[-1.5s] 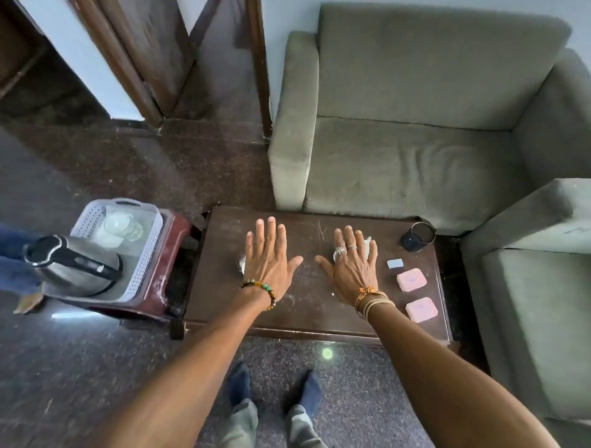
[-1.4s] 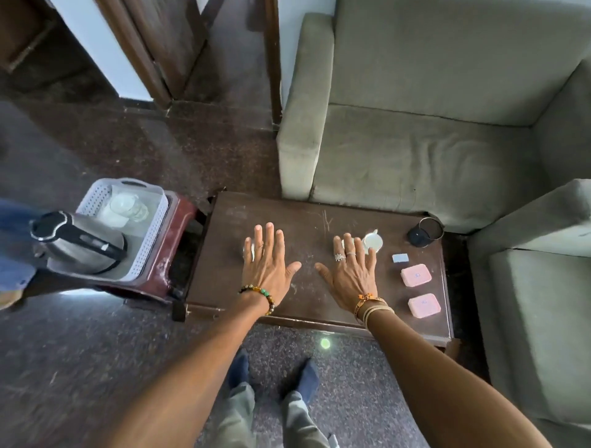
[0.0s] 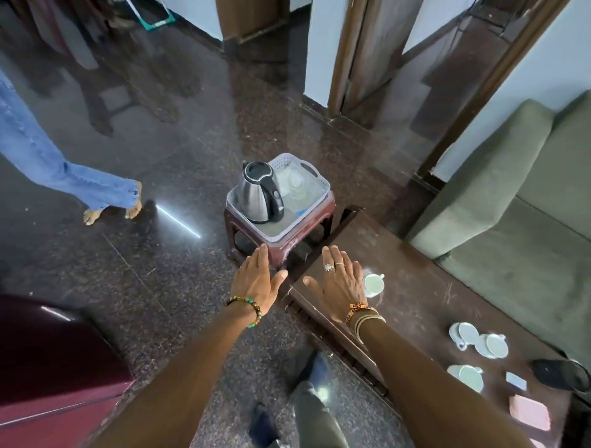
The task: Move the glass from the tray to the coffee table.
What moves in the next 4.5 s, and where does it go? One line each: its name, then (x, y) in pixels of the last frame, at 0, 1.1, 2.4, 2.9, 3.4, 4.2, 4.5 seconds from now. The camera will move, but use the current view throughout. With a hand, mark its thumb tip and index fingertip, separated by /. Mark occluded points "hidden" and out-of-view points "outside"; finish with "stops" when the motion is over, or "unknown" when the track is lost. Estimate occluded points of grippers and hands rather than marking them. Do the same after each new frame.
clear drinking glass: (291, 181) (291, 181) (300, 186) (311, 168) (356, 165) (436, 245) (478, 288)
left hand: (283, 269)/(261, 244) (300, 185)/(287, 166) (296, 194)/(291, 176) (306, 175)/(306, 158) (350, 178)/(354, 154) (424, 259)/(438, 234) (469, 302)/(479, 277)
right hand: (307, 275)/(327, 247) (309, 192)/(327, 177) (295, 193)/(306, 176) (306, 175)/(317, 163) (345, 173)/(359, 160) (417, 250)/(449, 237) (458, 291)/(484, 280)

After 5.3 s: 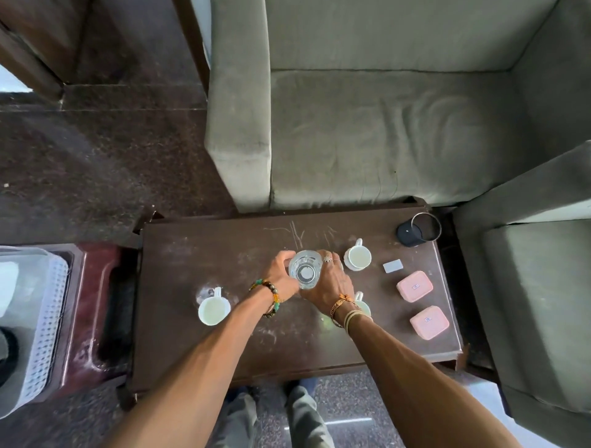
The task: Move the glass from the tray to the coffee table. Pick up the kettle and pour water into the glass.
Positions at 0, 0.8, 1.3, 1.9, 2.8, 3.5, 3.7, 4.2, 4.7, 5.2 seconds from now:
clear drinking glass: (306, 269) (279, 251) stops
steel electric kettle with black handle: (6, 356) (6, 356) (6, 356) (6, 356) (6, 356) (6, 356) (6, 356) (6, 356) outside outside
left hand: (303, 287)/(294, 253) (271, 263)/(267, 240) (245, 266)/(241, 240) (35, 333)/(20, 295) outside outside outside outside outside outside
right hand: (297, 288)/(315, 255) (273, 266)/(291, 238) (268, 280)/(283, 223) (59, 355)/(58, 238) outside outside outside outside outside outside

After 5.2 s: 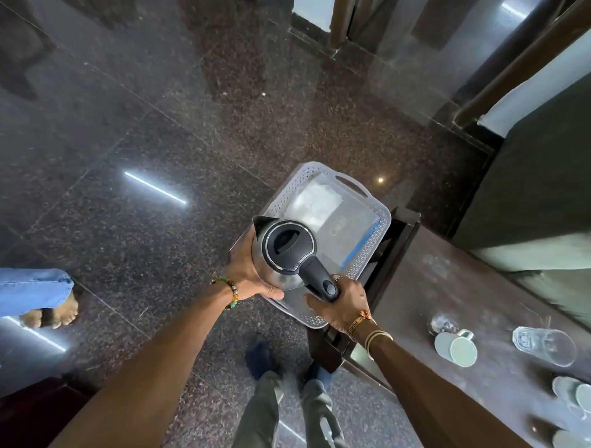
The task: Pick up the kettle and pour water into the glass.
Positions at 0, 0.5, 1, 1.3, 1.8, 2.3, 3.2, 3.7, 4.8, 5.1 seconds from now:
steel electric kettle with black handle: (286, 255) (285, 252) (312, 227) (359, 221) (530, 305) outside outside outside outside outside
left hand: (287, 299)/(275, 231) (287, 301)/(275, 237) (315, 301)/(297, 217) (357, 315)/(354, 202) outside/(566, 295) outside outside outside outside outside
right hand: (307, 295)/(323, 296) (308, 295)/(318, 289) (342, 294)/(356, 286) (403, 319)/(445, 335) outside outside outside outside outside outside

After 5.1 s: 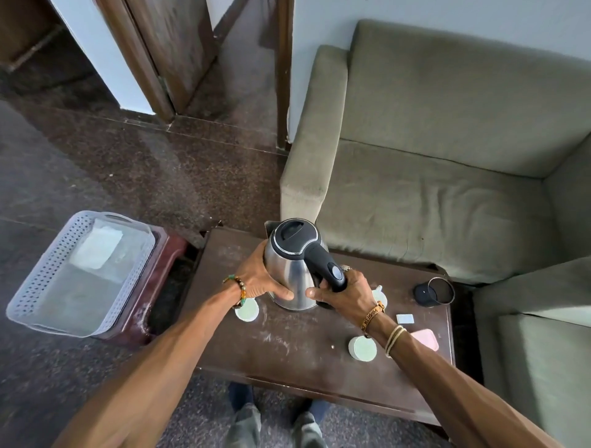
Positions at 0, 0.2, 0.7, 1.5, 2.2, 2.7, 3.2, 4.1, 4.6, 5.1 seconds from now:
steel electric kettle with black handle: (295, 261) (296, 268) (301, 301) (306, 295) (313, 294) (316, 300) (323, 308) (314, 309) stops
left hand: (294, 300)/(283, 246) (290, 304)/(282, 250) (295, 337)/(290, 280) (295, 331)/(294, 270) (299, 327)/(298, 266) (300, 330)/(305, 284) (319, 328)/(319, 289) (321, 303)/(323, 289) (318, 297)/(322, 289) (319, 297)/(322, 299)
right hand: (307, 293)/(330, 293) (300, 289)/(330, 299) (308, 273)/(320, 320) (308, 277)/(314, 320) (319, 278)/(314, 319) (334, 289)/(321, 318) (338, 302)/(326, 327) (332, 278)/(320, 310) (331, 268)/(319, 302) (332, 268)/(320, 303)

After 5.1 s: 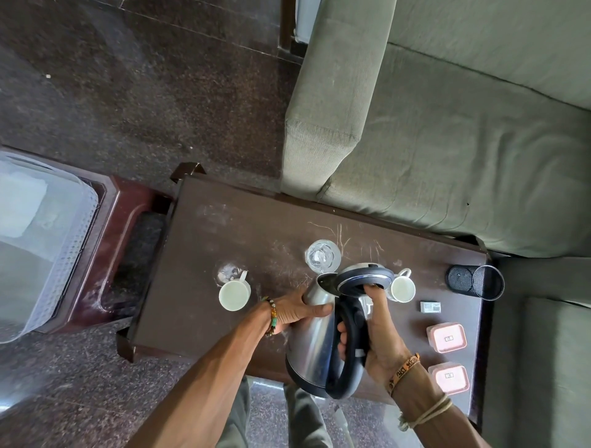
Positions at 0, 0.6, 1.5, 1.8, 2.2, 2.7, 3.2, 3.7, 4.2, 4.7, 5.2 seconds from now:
steel electric kettle with black handle: (325, 332) (325, 332) (326, 334) (327, 335) (327, 334) (327, 335) (331, 321) (337, 316) (327, 289) (262, 254) (114, 269)
left hand: (337, 314)/(337, 299) (340, 315)/(339, 304) (343, 315)/(337, 308) (342, 314)/(338, 306) (342, 315)/(337, 307) (341, 317)/(337, 308) (339, 332)/(338, 289) (351, 348)/(350, 297) (327, 376)/(324, 279) (172, 424)/(176, 263) outside
right hand: (365, 283)/(340, 329) (366, 280)/(343, 325) (364, 279)/(343, 325) (365, 278)/(344, 325) (366, 277)/(343, 324) (367, 279)/(342, 325) (373, 307)/(342, 347) (391, 331)/(348, 365) (375, 357)/(322, 371) (165, 433)/outside outside

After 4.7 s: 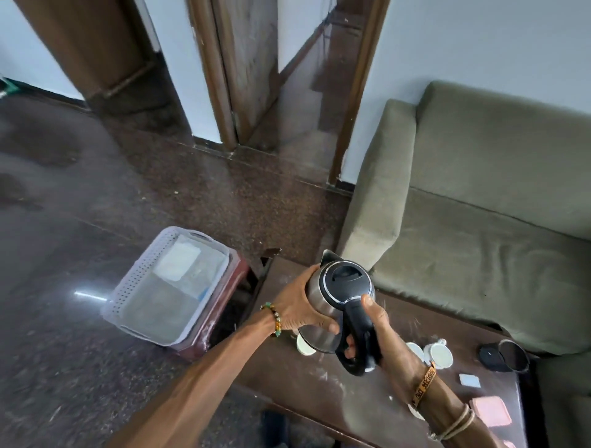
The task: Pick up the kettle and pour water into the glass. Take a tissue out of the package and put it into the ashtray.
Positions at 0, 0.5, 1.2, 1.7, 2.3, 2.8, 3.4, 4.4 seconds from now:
steel electric kettle with black handle: (336, 303) (248, 300) (180, 298) (177, 284) (184, 298) (186, 304) (181, 304) (181, 304)
left hand: (339, 329)/(332, 270) (242, 342)/(219, 282) (127, 327)/(112, 285) (110, 291)/(98, 255) (130, 310)/(115, 272) (137, 314)/(119, 278) (90, 263)/(69, 245) (372, 270)/(379, 197)
right hand: (363, 296)/(344, 335) (243, 312)/(250, 359) (109, 293)/(137, 337) (104, 267)/(119, 295) (124, 284)/(145, 305) (134, 288)/(154, 307) (137, 273)/(170, 253) (454, 320)/(541, 308)

